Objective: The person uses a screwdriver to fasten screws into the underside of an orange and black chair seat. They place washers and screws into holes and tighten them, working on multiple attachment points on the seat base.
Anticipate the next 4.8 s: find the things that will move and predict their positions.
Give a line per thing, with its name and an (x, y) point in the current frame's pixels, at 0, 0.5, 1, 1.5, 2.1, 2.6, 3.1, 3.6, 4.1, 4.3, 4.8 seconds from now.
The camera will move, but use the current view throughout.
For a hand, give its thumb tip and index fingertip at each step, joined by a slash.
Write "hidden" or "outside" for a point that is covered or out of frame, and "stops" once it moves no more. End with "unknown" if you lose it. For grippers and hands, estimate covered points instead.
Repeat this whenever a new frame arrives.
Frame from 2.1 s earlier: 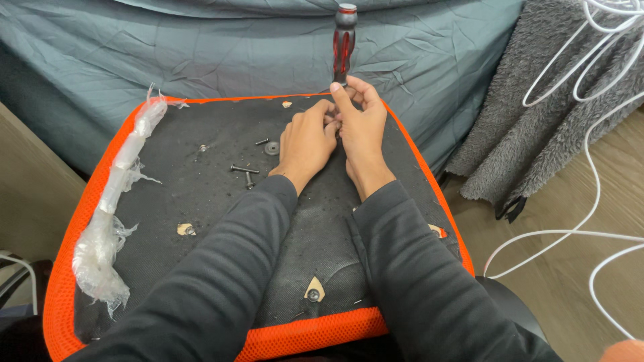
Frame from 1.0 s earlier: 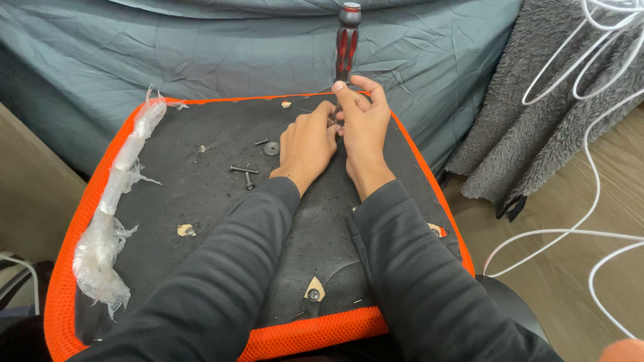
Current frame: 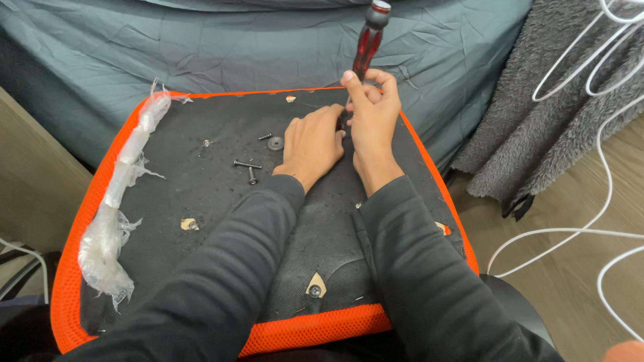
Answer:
red and black screwdriver: (363, 58) (394, 63) (392, 62) (390, 61) (401, 65) (402, 65) (399, 64) (393, 60) (391, 60) (386, 60) (378, 59)
left hand: (342, 134)/(340, 120) (346, 136)/(338, 131) (344, 138)/(336, 132) (341, 136)/(339, 130) (340, 137)/(335, 133) (338, 136)/(334, 133) (340, 136)/(337, 127) (341, 135)/(338, 131) (344, 138)/(334, 133) (340, 135)/(340, 130) (342, 139)/(334, 134)
right hand: (347, 74)/(360, 75) (375, 76)/(387, 80) (373, 76)/(384, 80) (371, 78)/(382, 80) (384, 77)/(391, 82) (384, 77)/(391, 82) (381, 79)/(388, 83) (375, 78)/(384, 79) (373, 75)/(380, 76) (370, 75)/(378, 76) (360, 78)/(370, 75)

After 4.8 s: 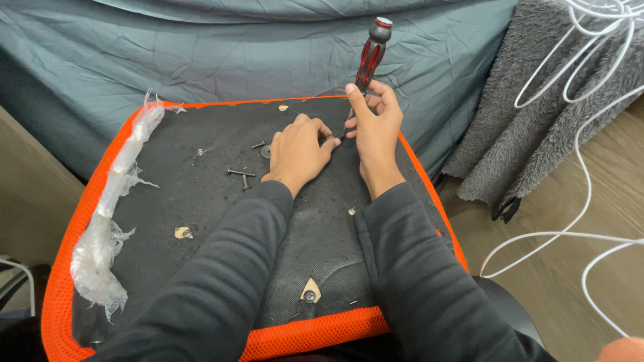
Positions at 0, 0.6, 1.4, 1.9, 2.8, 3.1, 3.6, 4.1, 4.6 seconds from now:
red and black screwdriver: (367, 67) (373, 65) (361, 66) (355, 64) (352, 61) (349, 60) (349, 59) (345, 59) (342, 61)
right hand: (350, 86)/(360, 83) (354, 81)/(360, 77) (344, 83)/(354, 75) (339, 85)/(350, 75) (338, 84)/(353, 78) (338, 84)/(350, 77) (338, 83)/(346, 76) (336, 85)/(351, 78) (335, 81)/(343, 73)

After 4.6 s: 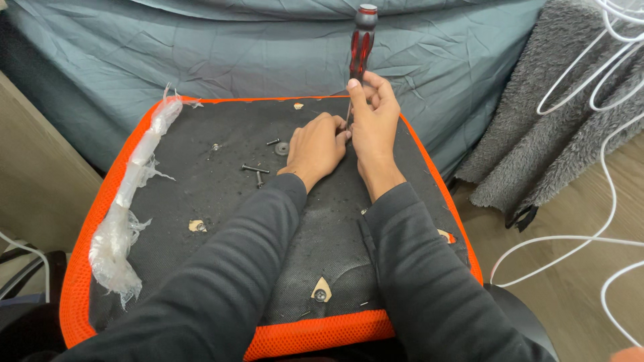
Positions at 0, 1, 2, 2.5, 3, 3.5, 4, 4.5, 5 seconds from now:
red and black screwdriver: (358, 60) (357, 61) (386, 80) (374, 95) (368, 96) (371, 87) (384, 64) (378, 68) (384, 66)
right hand: (351, 81)/(358, 72) (347, 84)/(359, 74) (379, 94)/(388, 96) (371, 104)/(379, 110) (366, 108)/(375, 111) (365, 98)/(376, 101) (371, 84)/(378, 83) (363, 88)/(376, 85) (367, 85)/(378, 83)

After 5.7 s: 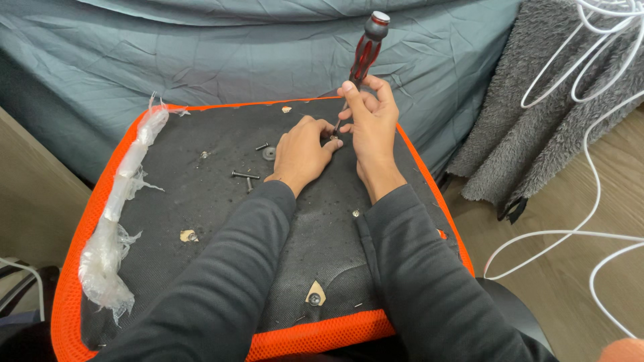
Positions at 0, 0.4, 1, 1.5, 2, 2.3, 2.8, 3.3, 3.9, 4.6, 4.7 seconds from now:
red and black screwdriver: (360, 66) (356, 67) (349, 62) (346, 64) (339, 66) (336, 64) (339, 60) (341, 59) (343, 59) (347, 58) (351, 58)
left hand: (341, 144)/(331, 136) (338, 139)/(331, 136) (337, 130)/(338, 121) (338, 130)/(338, 122) (337, 132)/(336, 120) (337, 128)/(334, 123) (338, 129)/(337, 120) (339, 128)/(338, 119) (339, 128)/(339, 121) (339, 128)/(336, 123) (339, 130)/(334, 125)
right hand: (346, 85)/(355, 78) (342, 86)/(351, 80) (343, 83)/(352, 76) (331, 89)/(346, 71) (329, 94)/(340, 92) (330, 95)/(339, 90) (335, 95)/(340, 93) (334, 98)/(337, 95) (336, 98)/(341, 96) stops

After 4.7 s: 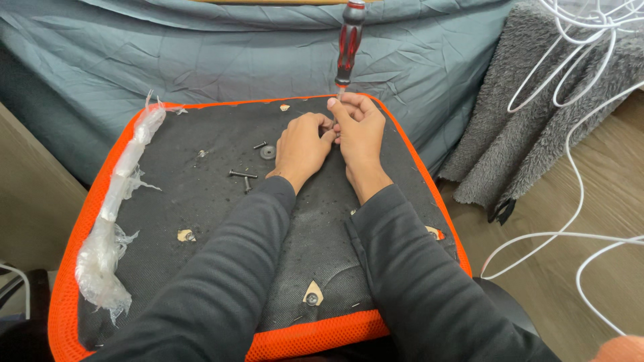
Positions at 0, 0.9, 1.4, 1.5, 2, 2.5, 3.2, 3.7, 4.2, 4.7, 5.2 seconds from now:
red and black screwdriver: (345, 63) (349, 63) (351, 65) (351, 66) (337, 78) (340, 72) (349, 98) (353, 93) (372, 80) (378, 85) (384, 91)
right hand: (330, 100)/(337, 98) (339, 96)/(349, 93) (340, 94)/(350, 91) (341, 95)/(351, 91) (337, 104)/(350, 89) (334, 99)/(342, 80) (342, 118)/(349, 103) (345, 115)/(358, 95) (350, 105)/(375, 87) (349, 108)/(387, 83) (354, 109)/(392, 90)

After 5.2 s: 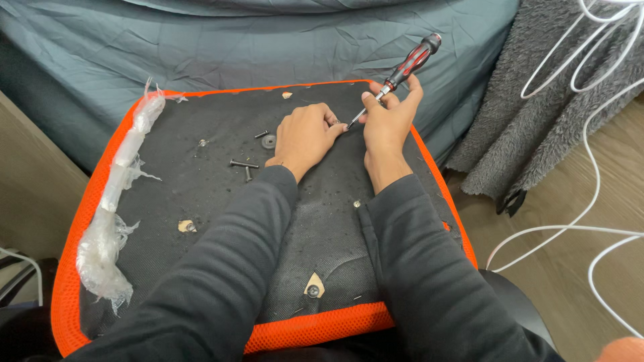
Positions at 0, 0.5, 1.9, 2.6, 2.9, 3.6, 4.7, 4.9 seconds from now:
red and black screwdriver: (396, 77) (391, 81) (312, 78) (299, 74) (256, 75) (218, 81) (198, 71) (190, 66)
small metal threaded insert: (345, 127) (307, 109) (274, 150) (274, 150) (274, 150) hidden hidden hidden
left hand: (345, 129)/(332, 129) (309, 115)/(311, 106) (245, 134)/(250, 132) (232, 128)/(238, 121) (188, 116)/(203, 108) (184, 125)/(185, 100) (191, 131)/(197, 111) (193, 129)/(194, 107)
right hand: (364, 97)/(404, 76) (359, 99)/(400, 75) (294, 104)/(327, 67) (276, 101)/(314, 64) (242, 106)/(272, 61) (196, 110)/(208, 65) (191, 109)/(190, 61) (186, 106)/(191, 72)

